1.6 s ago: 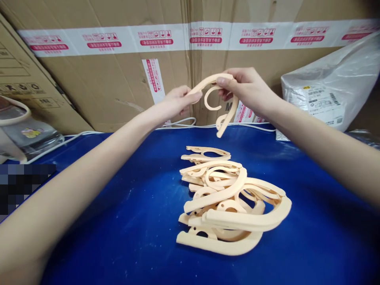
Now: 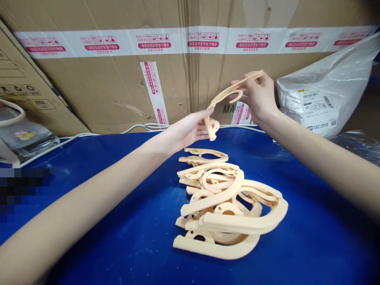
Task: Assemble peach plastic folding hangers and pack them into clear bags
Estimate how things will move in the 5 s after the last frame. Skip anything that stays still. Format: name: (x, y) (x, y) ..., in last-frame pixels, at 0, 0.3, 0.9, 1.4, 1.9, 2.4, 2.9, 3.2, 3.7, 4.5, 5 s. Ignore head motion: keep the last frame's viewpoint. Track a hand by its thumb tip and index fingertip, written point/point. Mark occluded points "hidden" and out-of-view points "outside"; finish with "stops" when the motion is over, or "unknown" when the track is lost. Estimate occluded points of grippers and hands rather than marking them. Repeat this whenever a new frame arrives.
peach folding hanger: (218, 101) (197, 99) (199, 112) (198, 126) (200, 127) (212, 121) (227, 119) (236, 126) (211, 108) (234, 106) (236, 137)
peach hanger arm: hidden hidden hidden (217, 118) (233, 138) (229, 138) stops
left hand: (211, 107)/(216, 119) (201, 115)/(204, 103) (208, 124)/(208, 117) (206, 135)/(205, 127) (202, 113)/(203, 123) (207, 109)/(207, 119) (205, 112)/(202, 125) (203, 131)/(200, 134) (196, 107)/(200, 112) (178, 127)/(177, 129) (198, 157)/(193, 154)
right hand: (242, 84)/(245, 77) (222, 108)/(218, 100) (215, 111)/(215, 110) (223, 122)/(220, 123) (220, 127)/(229, 133) (209, 113)/(208, 113) (221, 108)/(216, 113) (230, 93)/(222, 95) (221, 108)/(222, 107) (231, 109)/(236, 107) (242, 139)/(241, 142)

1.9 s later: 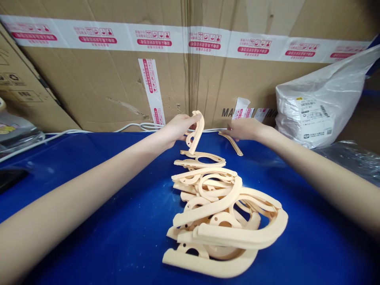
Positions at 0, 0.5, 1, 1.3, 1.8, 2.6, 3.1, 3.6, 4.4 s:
peach folding hanger: (198, 129) (211, 124) (226, 123) (235, 130) (210, 110) (234, 110) (235, 142) hidden hidden
peach folding hanger: (202, 159) (202, 159) (202, 159) (202, 159) (202, 159) (202, 159) (206, 156) (228, 119) (259, 125)
left hand: (201, 115)/(201, 125) (206, 111)/(206, 121) (204, 114)/(201, 127) (201, 134)/(198, 137) (195, 108)/(199, 114) (175, 128)/(174, 130) (195, 161)/(189, 157) (202, 95)/(205, 105) (179, 129)/(173, 129)
right hand: (219, 131)/(227, 137) (208, 115)/(206, 115) (220, 111)/(215, 116) (230, 96)/(222, 97) (221, 111)/(221, 110) (230, 112)/(235, 111) (240, 144)/(239, 147) (214, 103)/(214, 104) (231, 94)/(228, 99)

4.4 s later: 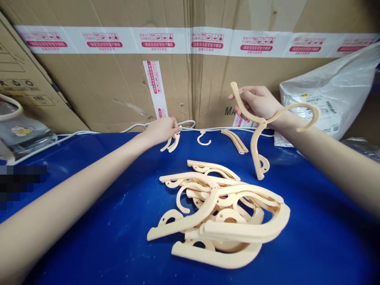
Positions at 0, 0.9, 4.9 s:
peach folding hanger: (262, 123) (202, 104) (170, 117)
left hand: (183, 129)/(177, 129) (213, 108)/(221, 105) (182, 99)/(187, 110)
right hand: (234, 93)/(231, 99) (235, 97)/(248, 76) (227, 111)/(220, 117)

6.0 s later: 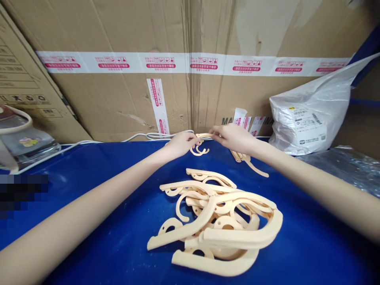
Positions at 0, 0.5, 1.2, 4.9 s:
peach folding hanger: (224, 141) (246, 146) (214, 122) hidden
left hand: (203, 138)/(199, 144) (208, 137)/(205, 139) (204, 123)/(208, 129) unknown
right hand: (213, 135)/(211, 135) (220, 127)/(219, 135) (224, 123)/(220, 120) unknown

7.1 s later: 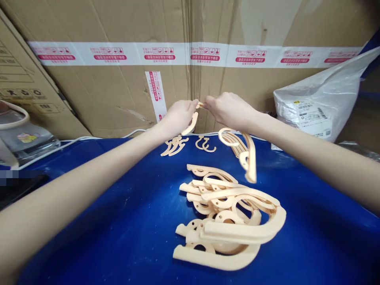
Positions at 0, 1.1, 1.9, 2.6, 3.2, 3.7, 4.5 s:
peach folding hanger: (233, 131) (226, 114) (194, 125) (217, 140) (217, 144) (217, 116) (236, 136)
left hand: (197, 101)/(197, 117) (194, 124)/(200, 133) (205, 127)/(206, 132) (236, 129)/(235, 132) (232, 133)/(231, 136) (219, 93)/(215, 112) (202, 118)/(202, 131)
right hand: (206, 111)/(210, 114) (246, 91)/(246, 91) (208, 123)/(209, 131) (234, 138)/(240, 141) (238, 138)/(238, 142) (212, 109)/(218, 121) (218, 123)/(222, 129)

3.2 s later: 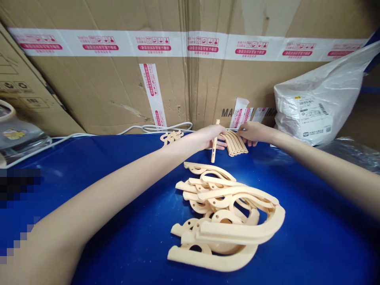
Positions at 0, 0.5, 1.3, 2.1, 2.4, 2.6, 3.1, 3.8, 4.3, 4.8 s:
peach folding hanger: (215, 141) (215, 113) (232, 133) (217, 107) (212, 116) (208, 120) (207, 121) (248, 135) (247, 140) (241, 143)
left hand: (230, 129)/(229, 133) (217, 87)/(213, 107) (199, 114)/(199, 128) (198, 115)/(203, 118) (198, 120)/(202, 122) (202, 123)/(206, 124) (199, 114)/(198, 124) (169, 134)/(160, 135) (187, 136)/(184, 135) (234, 159)/(229, 144)
right hand: (237, 135)/(237, 139) (209, 103)/(216, 117) (216, 119)/(220, 126) (226, 109)/(229, 105) (217, 115)/(212, 116) (211, 125)/(206, 118) (210, 123)/(213, 133) (249, 137)/(250, 136) (248, 143)/(246, 144) (244, 145)/(240, 146)

